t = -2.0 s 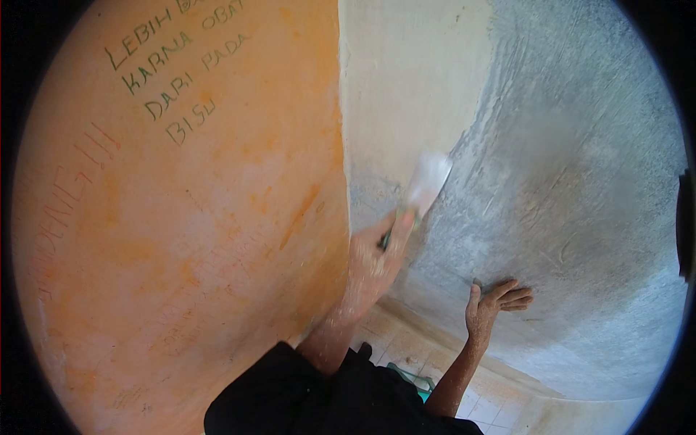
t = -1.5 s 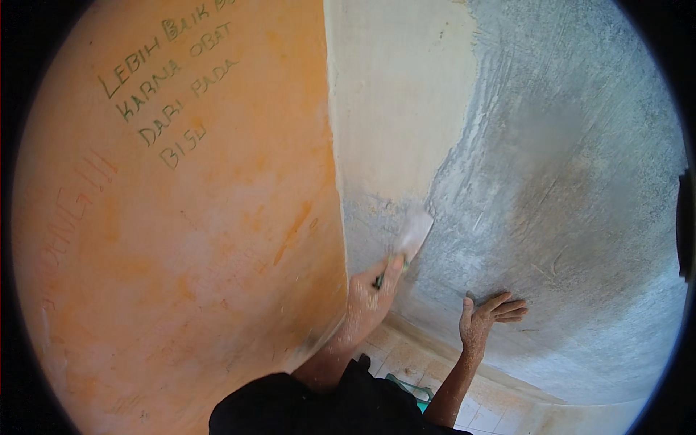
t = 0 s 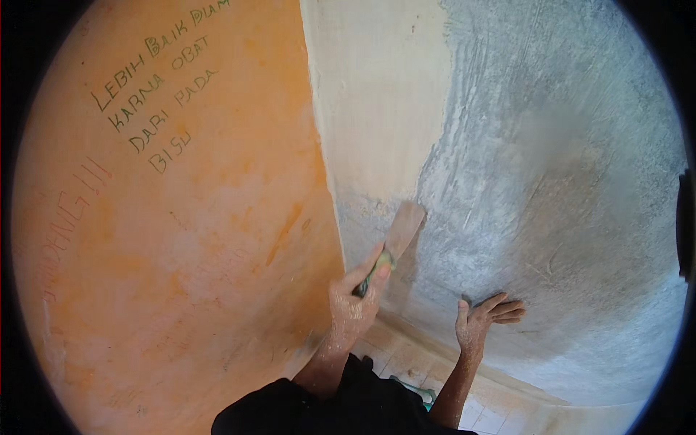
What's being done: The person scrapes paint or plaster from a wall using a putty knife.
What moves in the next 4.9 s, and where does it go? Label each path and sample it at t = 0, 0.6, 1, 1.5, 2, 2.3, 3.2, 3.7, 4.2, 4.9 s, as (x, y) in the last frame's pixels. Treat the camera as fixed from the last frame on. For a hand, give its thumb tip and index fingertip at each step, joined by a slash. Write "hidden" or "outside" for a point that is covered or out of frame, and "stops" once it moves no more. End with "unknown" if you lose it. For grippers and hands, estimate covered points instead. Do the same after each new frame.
green-handled metal putty knife: (393, 247) (394, 243) (398, 206) (399, 215) (389, 238) (393, 236) (394, 231) (393, 233) (391, 238) (390, 257)
left hand: (389, 261)/(381, 237) (388, 254)/(378, 231) (391, 232)/(379, 210) (385, 242)/(375, 220) (380, 261)/(371, 239) (383, 259)/(375, 239) (385, 250)/(378, 232) (382, 248)/(377, 231) (382, 249)/(377, 232) (385, 261)/(377, 241)

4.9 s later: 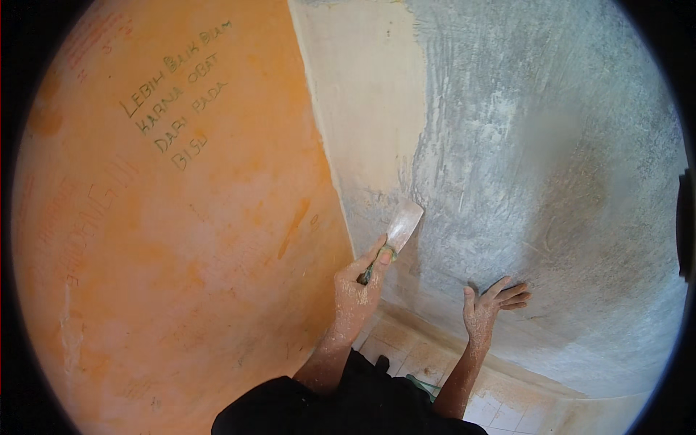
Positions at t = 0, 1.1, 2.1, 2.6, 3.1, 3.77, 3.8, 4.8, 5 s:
green-handled metal putty knife: (394, 243) (391, 256) (388, 258) (383, 266) (398, 251) (394, 261) (391, 264) (389, 262) (384, 264)
left hand: (389, 246)/(382, 229) (384, 269)/(379, 257) (383, 272)/(377, 259) (382, 273)/(377, 260) (386, 267)/(384, 251) (330, 235)/(334, 225) (334, 236)/(337, 226) (341, 250)/(346, 239) (342, 251)/(348, 241)

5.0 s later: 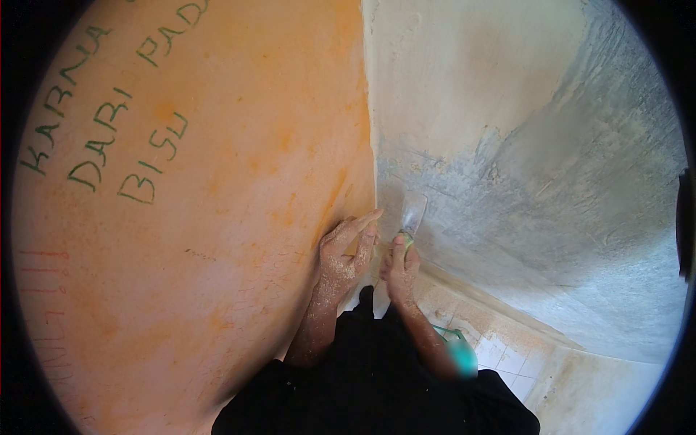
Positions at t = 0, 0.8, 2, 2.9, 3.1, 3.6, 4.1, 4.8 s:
green-handled metal putty knife: (409, 227) (420, 206) (413, 222) (408, 222) (409, 227) (413, 211) (404, 214) (400, 215)
left hand: (372, 227)/(377, 213) (373, 230)/(377, 217) (371, 247)/(378, 242) (372, 265)/(366, 272) (372, 268)/(365, 276) (372, 271)/(365, 276) (377, 276)/(374, 273) (376, 267)/(374, 264)
right hand: (403, 240)/(394, 253) (412, 228)/(406, 243) (404, 232)/(399, 246) (399, 232)/(394, 247) (399, 233)/(393, 246) (397, 224)/(390, 236) (396, 224)/(388, 238) (388, 221)/(383, 238)

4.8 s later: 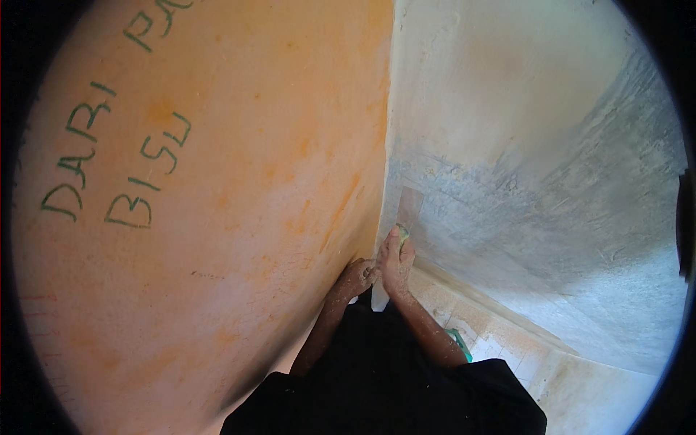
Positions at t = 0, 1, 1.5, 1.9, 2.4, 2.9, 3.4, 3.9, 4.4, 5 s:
green-handled metal putty knife: (406, 221) (419, 218) (421, 216) (421, 227) (430, 230) (433, 228) (440, 230) (442, 227) (429, 220) (419, 203)
right hand: (394, 226)/(388, 243) (409, 228)/(398, 242) (409, 228)/(400, 241) (414, 235)/(405, 249) (421, 239)/(413, 253) (419, 238)/(414, 252) (428, 235)/(423, 249) (429, 235)/(424, 250) (415, 232)/(411, 244) (407, 224)/(403, 235)

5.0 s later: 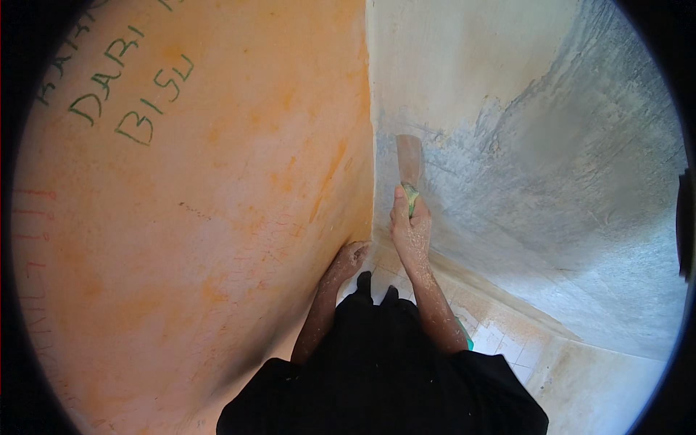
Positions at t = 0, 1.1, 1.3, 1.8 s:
green-handled metal putty knife: (411, 179) (388, 216) stops
right hand: (401, 199)/(397, 212) (380, 226)/(381, 236) (381, 232)/(382, 241) (386, 224)/(387, 234)

